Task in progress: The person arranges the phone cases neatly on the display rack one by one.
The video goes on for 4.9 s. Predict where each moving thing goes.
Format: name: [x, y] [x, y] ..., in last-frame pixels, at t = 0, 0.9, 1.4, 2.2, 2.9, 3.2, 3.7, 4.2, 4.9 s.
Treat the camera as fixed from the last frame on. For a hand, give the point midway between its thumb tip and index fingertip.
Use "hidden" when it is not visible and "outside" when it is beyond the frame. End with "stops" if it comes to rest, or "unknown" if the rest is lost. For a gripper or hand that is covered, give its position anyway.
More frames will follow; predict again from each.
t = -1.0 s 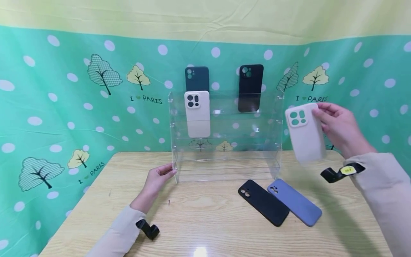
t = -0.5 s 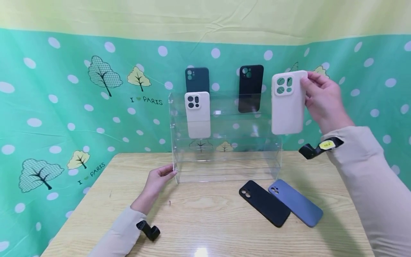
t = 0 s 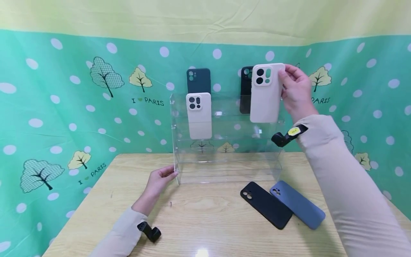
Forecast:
white phone case: [266, 94] [256, 93] [256, 108] [255, 114] stops
right hand: [280, 64] [269, 69] [265, 85] [267, 96] [273, 97] [281, 108] [286, 162] [284, 183] [281, 188]

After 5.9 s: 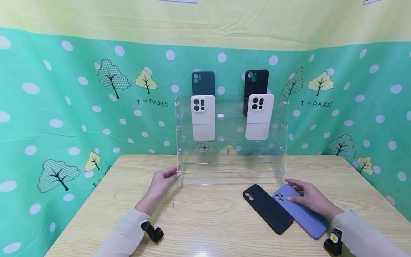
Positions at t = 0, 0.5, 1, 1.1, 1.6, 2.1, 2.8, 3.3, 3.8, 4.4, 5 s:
lavender-blue phone case: [301, 211] [304, 209] [301, 194] [298, 188] [268, 157] [230, 137] [205, 124] [201, 136] [205, 143] [201, 144] [201, 144]
right hand: [285, 190] [291, 184] [292, 168] [291, 163] [271, 135] [237, 117] [211, 107] [206, 118] [209, 125] [208, 127] [210, 129]

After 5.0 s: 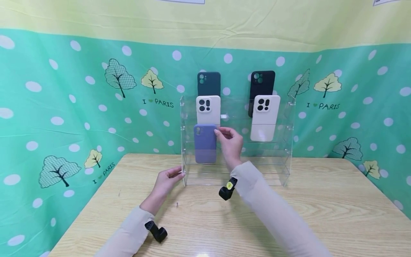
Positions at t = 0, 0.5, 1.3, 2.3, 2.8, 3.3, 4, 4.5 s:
black phone case: [272, 213] [272, 213] [272, 213] [270, 214] [270, 214] [274, 206] [276, 161] [272, 133]
right hand: [215, 129] [228, 157] [260, 192] [251, 198] [251, 193] [260, 177] [278, 136] [282, 108]

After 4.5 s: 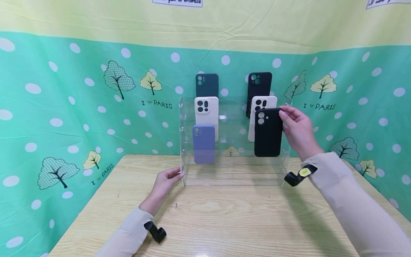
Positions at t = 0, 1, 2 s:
black phone case: [268, 132] [263, 135] [262, 143]
right hand: [279, 108] [274, 114] [272, 127]

